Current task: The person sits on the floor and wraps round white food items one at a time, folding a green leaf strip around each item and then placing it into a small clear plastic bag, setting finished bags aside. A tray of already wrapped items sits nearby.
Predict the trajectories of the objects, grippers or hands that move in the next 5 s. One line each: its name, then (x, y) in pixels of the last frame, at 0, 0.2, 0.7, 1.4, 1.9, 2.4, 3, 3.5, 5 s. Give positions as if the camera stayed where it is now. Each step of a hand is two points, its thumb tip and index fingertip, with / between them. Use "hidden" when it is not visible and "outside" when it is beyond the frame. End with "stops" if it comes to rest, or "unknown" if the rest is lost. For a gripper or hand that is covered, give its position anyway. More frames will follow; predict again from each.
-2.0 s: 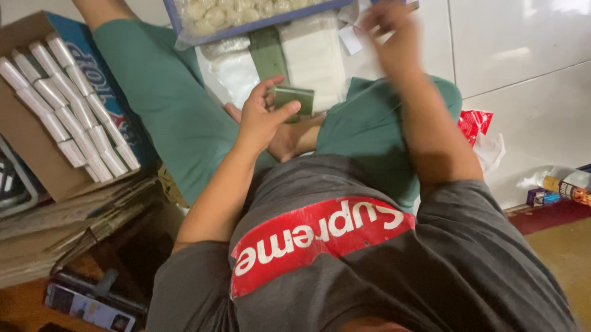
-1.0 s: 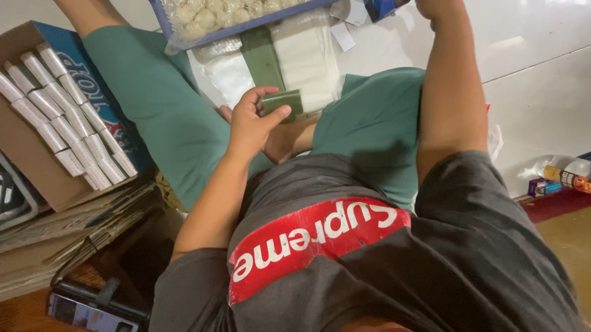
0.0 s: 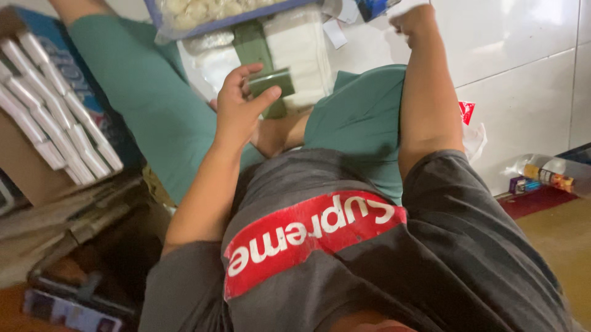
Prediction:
green leaf packet with white label: (271, 85) (272, 85) (269, 79) (270, 88) (273, 109) (288, 103) (287, 102) (140, 84) hidden
left hand: (276, 92)/(260, 66) (279, 91)/(262, 70) (270, 91)/(267, 84) (270, 101)/(264, 89) (281, 119)/(265, 96) (285, 128)/(274, 87) (289, 123)/(284, 81) (162, 108)/(131, 79) (72, 170)/(61, 176)
right hand: (385, 19)/(392, 19) (370, 34)/(375, 31) (299, 86)/(304, 38) (281, 93)/(293, 57) (293, 113)/(280, 79) (300, 125)/(293, 77) (296, 124)/(295, 66) (304, 87)/(306, 34) (304, 72)/(304, 30)

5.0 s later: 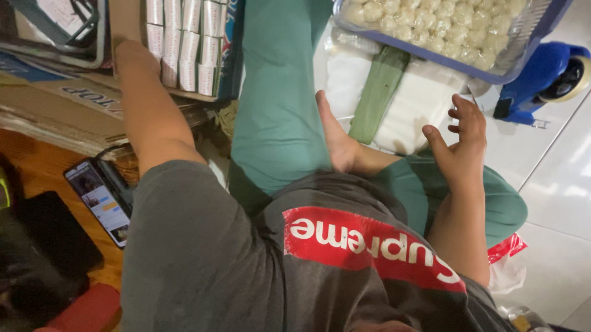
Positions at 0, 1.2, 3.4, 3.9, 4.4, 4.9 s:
left hand: (153, 62)/(140, 61) (358, 85)/(355, 63) unknown
right hand: (425, 129)/(457, 97) (417, 127)/(439, 112) (439, 114)/(445, 120) (438, 114)/(445, 119) (447, 105)/(451, 110) (437, 111)/(434, 110)

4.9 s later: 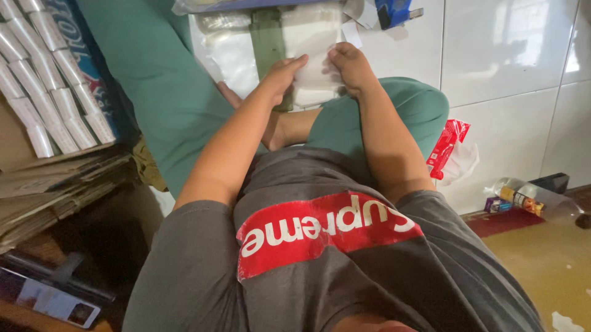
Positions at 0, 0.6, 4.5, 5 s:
translucent plastic sheet: (314, 74) (302, 62) hidden outside
left hand: (306, 55)/(306, 66) (290, 51)/(296, 56) (297, 101)/(295, 90) (275, 79)/(256, 69)
right hand: (328, 48)/(326, 49) (317, 53)/(314, 54) outside outside

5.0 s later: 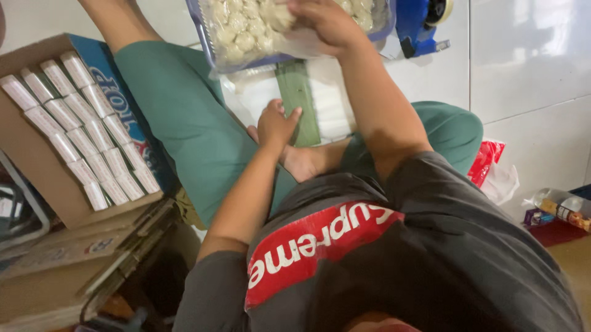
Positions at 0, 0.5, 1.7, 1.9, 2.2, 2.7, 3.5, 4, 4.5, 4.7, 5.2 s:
translucent plastic sheet: (309, 39) (389, 116) (339, 129) (338, 120) (340, 118) (345, 124) (349, 137) (345, 132) (353, 142) (350, 132) (334, 122)
round white food ball: (281, 16) (380, 98) (331, 116) (332, 110) (337, 118) (346, 134) (353, 144) (354, 135) (358, 140) (356, 138) hidden
left hand: (300, 111)/(280, 102) (290, 98)/(272, 93) (312, 103)/(333, 89) (317, 104)/(330, 86) (319, 112)/(342, 101) (344, 137)/(343, 115) (344, 146)/(350, 123) (319, 127)/(336, 116) (331, 153)/(332, 110) (348, 153)/(346, 117) (329, 114)/(330, 103)
right hand: (291, 8)/(285, 10) (393, 92)/(380, 86) (380, 124)/(375, 108) (367, 156)/(357, 154) (362, 136)/(360, 128) (358, 122)/(368, 105) (366, 146)/(371, 97) (363, 131)/(365, 123) (365, 136)/(368, 132) (358, 129)/(361, 120) (349, 120)/(348, 117)

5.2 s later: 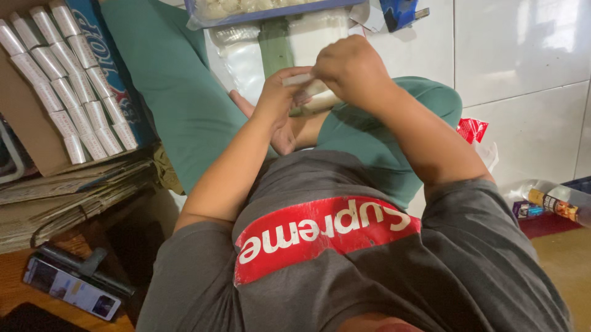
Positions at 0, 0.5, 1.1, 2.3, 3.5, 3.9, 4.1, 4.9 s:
translucent plastic sheet: (310, 86) (306, 87) (298, 94) (328, 58) (327, 57) (325, 57) (324, 57) (305, 101)
round white food ball: hidden hidden hidden (330, 58) (329, 56) (327, 57) (326, 57) (308, 100)
green leaf strip: hidden hidden (277, 52) (260, 64) (275, 69) (275, 69) (275, 69) (275, 61)
left hand: (308, 81)/(310, 72) (316, 90)/(317, 80) (290, 85)/(307, 79) (248, 65)/(240, 57) (274, 79)/(265, 69) (275, 79)/(263, 70) (274, 79)/(263, 70) (278, 63)/(284, 51)
right hand: (321, 79)/(319, 75) (320, 84)/(318, 80) (319, 112)/(310, 92) (328, 62)/(331, 49) (328, 63)/(331, 51) (327, 63)/(330, 51) (326, 65)/(329, 52) (314, 104)/(299, 76)

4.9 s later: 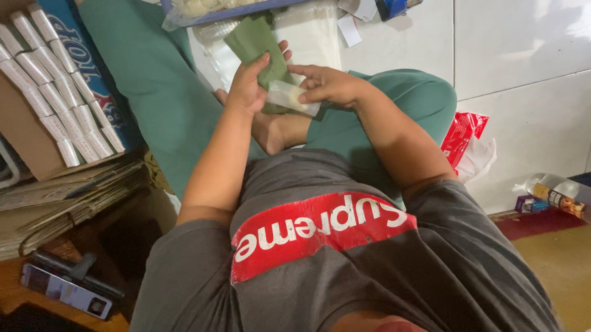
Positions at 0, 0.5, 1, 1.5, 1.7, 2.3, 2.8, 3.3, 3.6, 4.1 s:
translucent plastic sheet: (294, 97) (295, 104) (289, 110) (296, 108) (292, 108) (291, 47) (288, 50) (286, 54) (290, 64) (297, 67)
round white food ball: (297, 96) (298, 103) (295, 109) (301, 107) (296, 108) (297, 55) (290, 54) (287, 59) (292, 68) (299, 74)
green leaf strip: (261, 55) (259, 46) (262, 43) (264, 41) (269, 42) (286, 53) (286, 58) (286, 65) (289, 76) (295, 70)
left hand: (265, 57)/(271, 44) (264, 52)/(267, 28) (258, 37)/(258, 5) (268, 40)/(268, 9) (272, 37)/(272, 12) (278, 47)/(284, 29) (286, 55)/(291, 37) (291, 62)/(295, 44) (287, 69)/(297, 55) (298, 79)/(305, 59)
right hand: (303, 100)/(288, 70) (303, 106)/(291, 88) (300, 113)/(281, 85) (305, 108)/(288, 90) (301, 108)/(288, 100) (302, 66)/(301, 38) (294, 61)/(297, 44) (299, 67)/(302, 50) (311, 86)/(283, 80) (300, 97)/(301, 84)

